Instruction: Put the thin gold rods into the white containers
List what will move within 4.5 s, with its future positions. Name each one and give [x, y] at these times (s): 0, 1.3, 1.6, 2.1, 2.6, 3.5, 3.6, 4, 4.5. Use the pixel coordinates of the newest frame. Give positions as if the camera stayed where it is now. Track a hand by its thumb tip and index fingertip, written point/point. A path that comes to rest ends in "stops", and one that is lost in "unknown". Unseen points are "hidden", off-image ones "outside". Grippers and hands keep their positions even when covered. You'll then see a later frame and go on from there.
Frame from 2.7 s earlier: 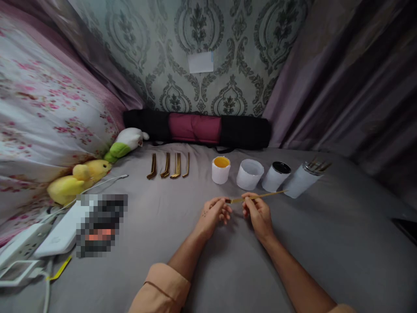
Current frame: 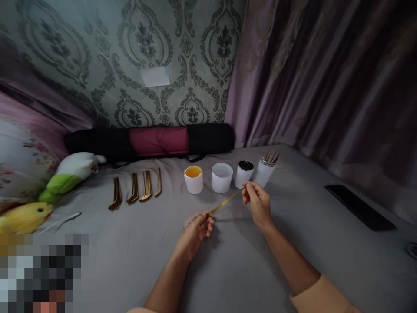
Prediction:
thin gold rod with bent tip: [226, 202] [279, 167] [293, 151] [301, 139] [289, 144] [275, 154] [275, 154] [273, 157] [271, 159]
right hand: [249, 185]/[243, 185] [317, 148]/[309, 148] [336, 131]/[326, 132] [343, 117]/[330, 117] [323, 121]/[313, 121] [285, 138]/[280, 139] [284, 139]/[279, 140] [281, 143]/[276, 144] [278, 147]/[274, 149]

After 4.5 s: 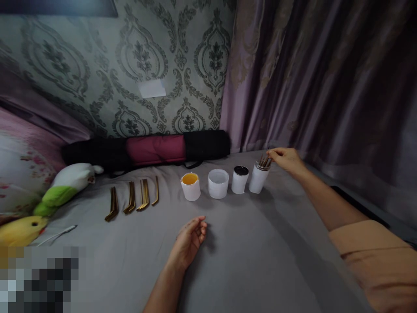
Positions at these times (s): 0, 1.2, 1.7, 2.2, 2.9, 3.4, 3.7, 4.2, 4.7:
left hand: [201, 220]/[204, 218] [200, 220]/[204, 218] [200, 219]/[204, 217] [199, 219]/[202, 217] [198, 217]/[201, 218] [199, 217]/[199, 216] [189, 210]/[188, 211] [172, 205]/[174, 205] [153, 201]/[157, 199]
right hand: [270, 152]/[266, 154] [273, 151]/[269, 152] [280, 144]/[274, 145] [281, 151]/[274, 153] [222, 202]/[220, 210] [220, 207]/[219, 214] stops

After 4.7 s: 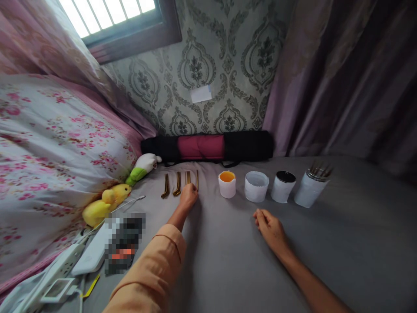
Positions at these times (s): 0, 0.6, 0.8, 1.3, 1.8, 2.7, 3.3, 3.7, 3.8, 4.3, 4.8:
left hand: [194, 191]/[197, 190] [195, 191]/[197, 190] [195, 191]/[197, 190] [196, 191]/[197, 190] [196, 191]/[197, 190] [196, 190]/[197, 190] [196, 190]/[197, 189] [198, 188]/[198, 188] [199, 188]/[198, 188] [202, 185]/[200, 186] [204, 187]/[202, 187]

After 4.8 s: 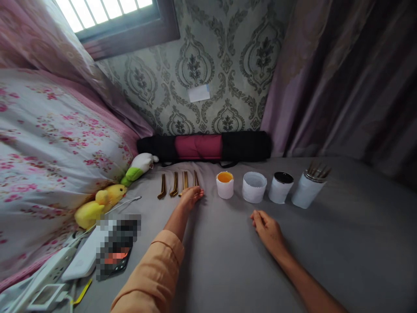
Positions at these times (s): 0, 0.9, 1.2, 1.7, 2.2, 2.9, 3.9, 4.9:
thin gold rod with bent tip: [197, 181] [200, 183] [201, 186] [201, 193] [208, 195] [227, 192] [255, 208] [259, 214]
left hand: [201, 187]/[200, 188] [207, 195]/[207, 192] [210, 200]/[210, 197] [216, 210]/[216, 205] [221, 215]/[221, 208] [229, 225]/[232, 218] [233, 230]/[238, 222] [234, 230]/[237, 223]
right hand: [255, 213]/[251, 220] [254, 213]/[251, 220] [254, 214]/[251, 221] [253, 216]/[250, 222] [252, 217]/[249, 222] [254, 219]/[247, 218] [251, 223]/[246, 214] [252, 221]/[246, 217]

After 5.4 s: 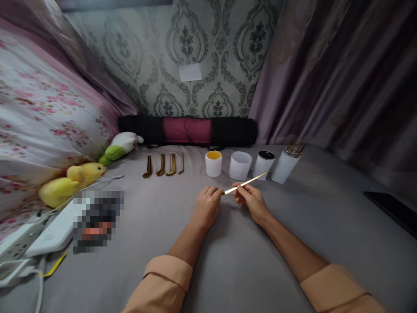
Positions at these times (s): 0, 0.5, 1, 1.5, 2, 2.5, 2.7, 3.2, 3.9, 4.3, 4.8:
left hand: [221, 196]/[225, 193] [219, 196]/[225, 192] [222, 193]/[225, 192] [224, 192]/[229, 195] [228, 199]/[231, 199] stops
right hand: [239, 186]/[234, 186] [239, 186]/[235, 186] [242, 185]/[238, 186] [242, 185]/[238, 186] [242, 186]/[238, 188] [242, 187]/[239, 190] [242, 187]/[238, 190] [242, 187]/[238, 189] [260, 177]/[252, 180] [274, 169]/[264, 173] [273, 167]/[265, 172]

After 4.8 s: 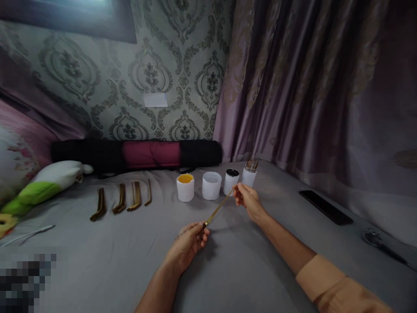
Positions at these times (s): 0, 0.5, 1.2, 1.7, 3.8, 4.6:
thin gold rod with bent tip: [220, 207] [220, 206] [221, 207] [226, 205] hidden [257, 158]
right hand: [239, 183]/[234, 189] [239, 183]/[234, 187] [238, 186]/[236, 190] [247, 184]/[244, 186] unknown

